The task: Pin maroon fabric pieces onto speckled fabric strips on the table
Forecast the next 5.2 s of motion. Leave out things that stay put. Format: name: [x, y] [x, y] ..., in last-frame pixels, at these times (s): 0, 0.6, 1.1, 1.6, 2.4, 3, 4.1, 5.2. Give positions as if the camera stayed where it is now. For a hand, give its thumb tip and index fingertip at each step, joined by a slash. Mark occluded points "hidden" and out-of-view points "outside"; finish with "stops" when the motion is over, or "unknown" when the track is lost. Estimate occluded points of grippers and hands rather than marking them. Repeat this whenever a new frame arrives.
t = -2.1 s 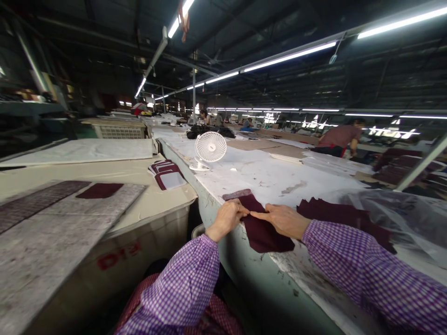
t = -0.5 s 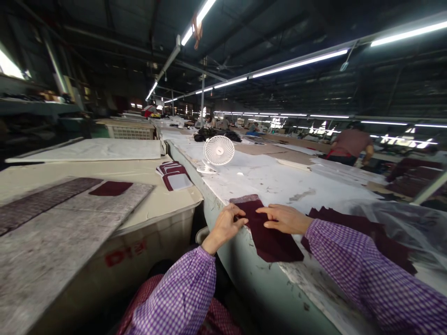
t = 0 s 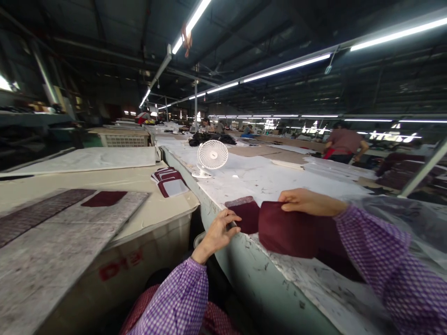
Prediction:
maroon fabric piece: [288, 230] [343, 228] stops
maroon fabric piece: [245, 215] [246, 212] [244, 211] [246, 211] [246, 214] [251, 216] [255, 231] [263, 233]
left hand: [240, 229]/[243, 222] [239, 220]/[243, 223] [244, 218]/[240, 224] [241, 222]/[240, 225] [241, 226]/[240, 212] [241, 217]/[243, 218] [236, 221]/[237, 209] [252, 213]/[258, 213]
right hand: [283, 209]/[281, 211] [263, 219]/[258, 216] [251, 224]/[254, 227] [251, 225]/[253, 228] [251, 219]/[253, 223] [259, 202]/[260, 205] [260, 207]/[255, 194] [268, 211]/[263, 209]

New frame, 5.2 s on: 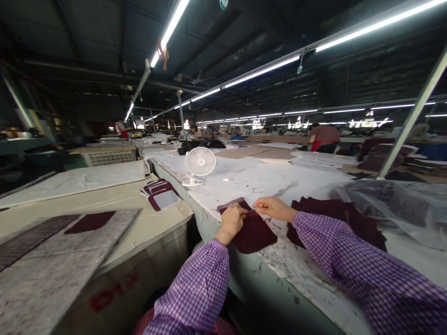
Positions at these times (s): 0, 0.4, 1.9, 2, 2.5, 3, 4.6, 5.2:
maroon fabric piece: [253, 233] [253, 231] [249, 232] [250, 232] [242, 234] [238, 235] [266, 213] [312, 223]
left hand: [243, 214]/[249, 214] [245, 213]/[251, 215] [243, 215]/[253, 216] [242, 215]/[252, 216] [231, 217]/[237, 219] [227, 217]/[229, 218] [229, 220]/[229, 222] [236, 222]/[237, 226]
right hand: [258, 210]/[253, 209] [257, 209]/[252, 212] [257, 209]/[249, 208] [255, 212]/[247, 210] [256, 215]/[246, 218] [249, 217]/[236, 217] [272, 194]/[266, 190] [268, 209]/[261, 205]

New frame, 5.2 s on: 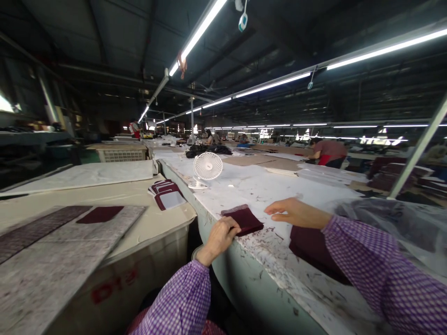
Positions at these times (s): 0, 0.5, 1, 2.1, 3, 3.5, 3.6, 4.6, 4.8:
maroon fabric piece: [244, 221] [243, 218] [281, 180] [253, 243] [266, 248] [265, 248] [265, 248] [256, 247] [252, 247]
left hand: [239, 228]/[240, 232] [242, 221]/[242, 225] [243, 222]/[244, 217] [231, 228]/[232, 218] [252, 226]/[259, 229] [252, 226]/[259, 228] [252, 226]/[260, 227] [239, 227]/[245, 230] [238, 227]/[244, 232]
right hand: [272, 218]/[265, 214] [246, 217]/[251, 220] [294, 173]/[298, 178] [258, 221]/[250, 209] [270, 223]/[264, 225] [267, 224]/[264, 227] [266, 225]/[265, 228] [265, 228]/[257, 230] [265, 230]/[255, 233]

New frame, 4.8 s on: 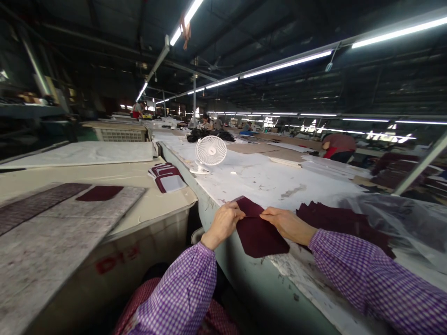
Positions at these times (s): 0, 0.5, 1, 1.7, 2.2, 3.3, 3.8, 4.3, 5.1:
maroon fabric piece: [261, 236] [261, 236] [261, 236] [270, 212] [329, 217] stops
maroon fabric piece: [248, 207] [248, 207] [248, 207] [248, 207] [252, 210] [258, 227] [263, 237] stops
left hand: [242, 214]/[247, 219] [240, 214]/[244, 218] [233, 213]/[237, 216] [241, 221]/[240, 213] [248, 222]/[247, 224] [233, 182]/[245, 199] [258, 212]/[263, 213] [259, 213]/[263, 216] [257, 217]/[262, 221]
right hand: [270, 219]/[258, 221] [262, 218]/[245, 216] [257, 218]/[238, 216] [275, 201]/[277, 202] [320, 198]/[315, 193] [267, 215]/[254, 203] [277, 215]/[269, 213] [271, 213]/[266, 214] [273, 216]/[269, 218]

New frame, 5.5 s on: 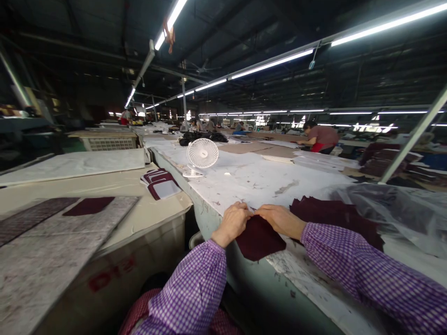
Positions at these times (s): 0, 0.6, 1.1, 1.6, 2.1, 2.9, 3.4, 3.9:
left hand: [247, 217]/[254, 219] [238, 218]/[240, 224] [228, 218]/[232, 220] [223, 218]/[227, 216] [231, 225]/[237, 221] [186, 230]/[192, 227] [56, 268]/[63, 259] [8, 296]/[10, 288]
right hand: [263, 216]/[255, 218] [259, 220]/[244, 219] [257, 220]/[240, 219] [250, 220]/[232, 219] [251, 224]/[251, 217] unknown

